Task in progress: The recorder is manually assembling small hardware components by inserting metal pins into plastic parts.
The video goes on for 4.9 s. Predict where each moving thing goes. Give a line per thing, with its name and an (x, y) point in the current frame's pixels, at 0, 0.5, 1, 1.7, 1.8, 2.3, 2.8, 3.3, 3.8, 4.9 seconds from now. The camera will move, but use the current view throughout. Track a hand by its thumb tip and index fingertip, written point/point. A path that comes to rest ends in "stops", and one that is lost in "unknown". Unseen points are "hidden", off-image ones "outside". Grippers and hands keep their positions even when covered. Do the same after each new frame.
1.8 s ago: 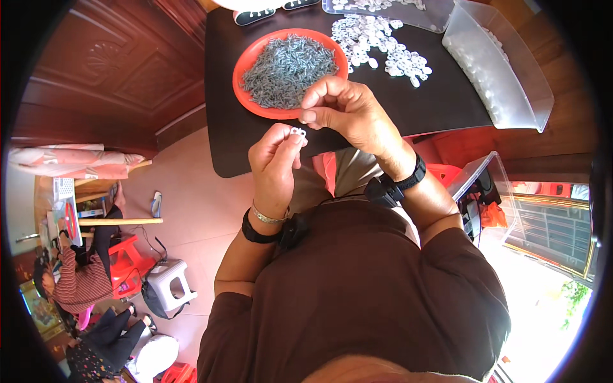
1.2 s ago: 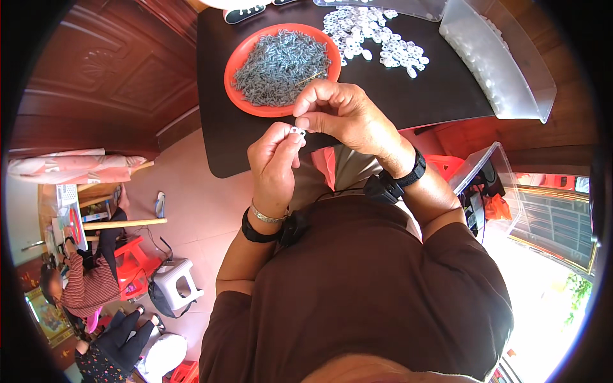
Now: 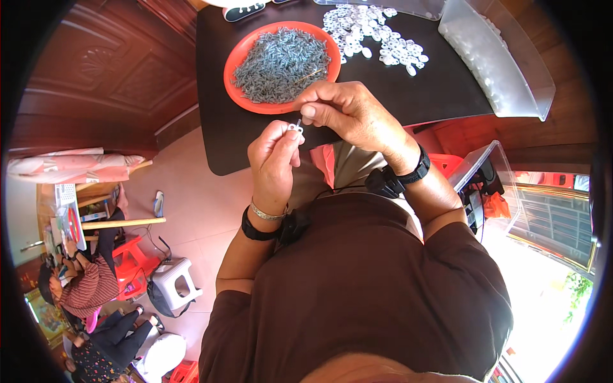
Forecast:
white plastic two-hole base: (295, 129) (297, 135) (280, 114) (286, 118) stops
small grey metal pin: (299, 123) (295, 129) (282, 109) (288, 113) stops
white oval plastic cap: hidden hidden hidden hidden (363, 34) (330, 22) (279, 58) (276, 66) (277, 74) (283, 84)
left hand: (293, 133)/(300, 142) (297, 137)/(303, 146) (280, 116)/(287, 124) (284, 120)/(289, 128) (284, 121)/(289, 128) (282, 121)/(288, 131) (289, 120)/(293, 130) stops
right hand: (304, 115)/(301, 111) (302, 126)/(305, 122) (367, 33)/(363, 30) (370, 35)/(370, 30) (368, 35)/(369, 30) (335, 28)/(327, 22) (283, 54)/(276, 51) (280, 63)/(272, 60) (279, 71)/(273, 70) (284, 81)/(276, 81)

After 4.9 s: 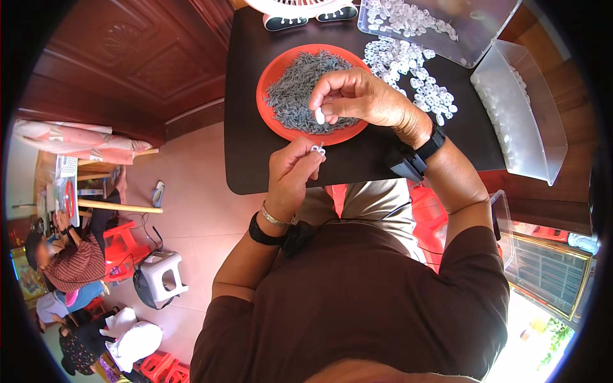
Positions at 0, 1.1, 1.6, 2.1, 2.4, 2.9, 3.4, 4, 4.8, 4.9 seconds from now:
white plastic two-hole base: (318, 150) (308, 138) (310, 135) (310, 134) (309, 129) (310, 124) (313, 125) (316, 128) hidden hidden
left hand: (316, 152)/(322, 160) (307, 139)/(312, 150) (309, 138)/(314, 147) (307, 136)/(314, 147) (307, 131)/(316, 141) (301, 127)/(313, 124) (303, 121)/(318, 126) (301, 123)/(316, 136) (291, 136)/(306, 144) (292, 137)/(306, 143)
right hand: (322, 112)/(314, 110) (316, 106)/(313, 108) (317, 115)/(312, 113) (317, 120)/(312, 118) (316, 125)/(312, 119) (318, 136)/(313, 119) (313, 140)/(307, 117) (315, 141)/(314, 127) (519, 36)/(525, 25) (480, 49)/(482, 38)

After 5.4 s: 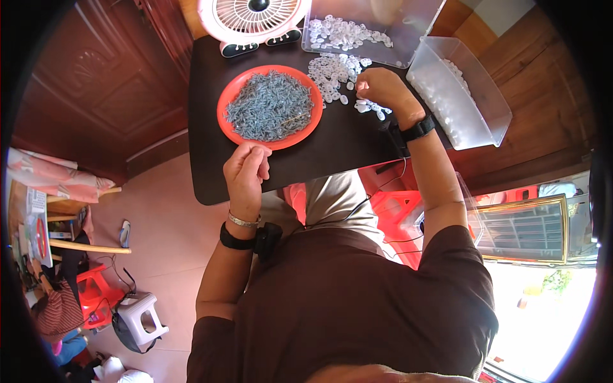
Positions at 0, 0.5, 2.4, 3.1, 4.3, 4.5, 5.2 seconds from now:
white plastic two-hole base: hidden hidden (255, 146) (257, 146) (260, 148) (259, 142) (252, 117)
right hand: (362, 92)/(360, 90) (363, 87)/(363, 87) (268, 151)/(263, 142) (266, 108)/(268, 104) (273, 104)/(282, 103) (274, 106)/(277, 105) (267, 92)/(277, 105)

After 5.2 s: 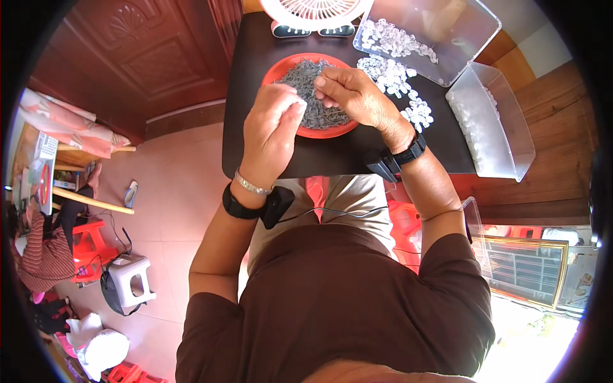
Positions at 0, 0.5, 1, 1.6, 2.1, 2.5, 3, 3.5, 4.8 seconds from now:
white plastic two-hole base: (301, 101) (345, 53) (328, 64) (324, 63) (322, 60) (333, 69) (328, 65) hidden (322, 64)
small grey metal pin: (314, 86) (344, 48) (330, 64) (328, 65) (333, 64) (333, 67) (329, 66) (327, 70) (325, 72)
left hand: (297, 106)/(298, 105) (345, 54)/(341, 63) (321, 58)/(325, 71) (317, 60)/(321, 70) (315, 57)/(317, 69) (333, 65)/(333, 75) (323, 61)/(324, 74) (315, 57)/(315, 70) (319, 61)/(320, 72)
right hand: (318, 81)/(323, 96) (342, 47)/(342, 65) (333, 64)/(334, 71) (331, 68)/(330, 78) (337, 68)/(339, 78) (339, 63)/(336, 79) (334, 72)/(337, 74) (333, 76)/(335, 71) (333, 72)/(328, 76)

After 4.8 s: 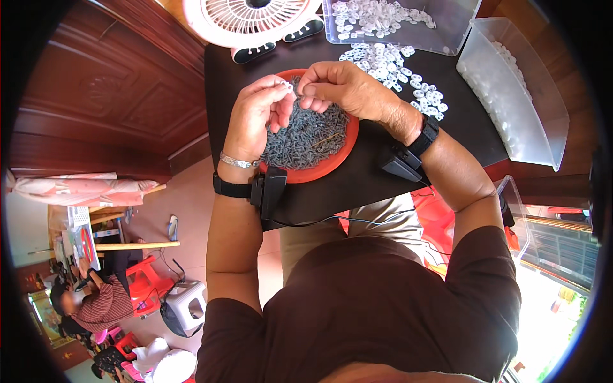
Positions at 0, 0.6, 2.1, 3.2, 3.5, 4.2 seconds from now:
white plastic two-hole base: (288, 87) (290, 84) (305, 93) (292, 86) stops
left hand: (283, 86)/(290, 97) (282, 83)/(293, 94) (305, 97)/(303, 109) (289, 87)/(292, 102) unknown
right hand: (305, 91)/(303, 95) (302, 88)/(298, 90) (309, 84)/(314, 86) (362, 60)/(359, 59) (368, 67)/(371, 63) (338, 63)/(330, 60)

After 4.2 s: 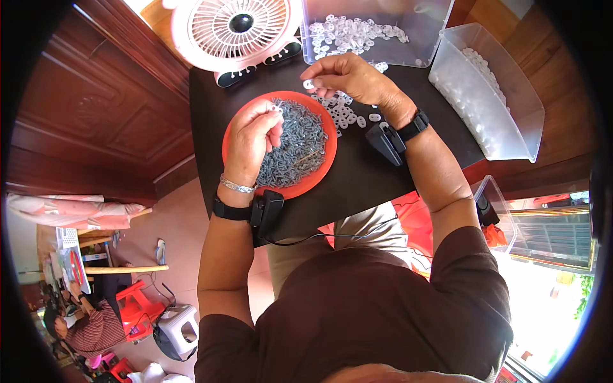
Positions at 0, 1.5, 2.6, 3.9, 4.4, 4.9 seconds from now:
white oval plastic cap: (308, 84) (289, 92) (282, 104) (283, 106) (285, 110) (286, 110)
left hand: (276, 111)/(280, 125) (271, 109)/(277, 120) (279, 112)/(287, 119) (276, 107)/(287, 112) (275, 104)/(282, 120) (275, 105)/(284, 121)
right hand: (316, 84)/(309, 81) (294, 97)/(278, 89) (289, 116)/(278, 102) (285, 126)/(273, 97) (286, 128)/(277, 105) (287, 126)/(281, 107)

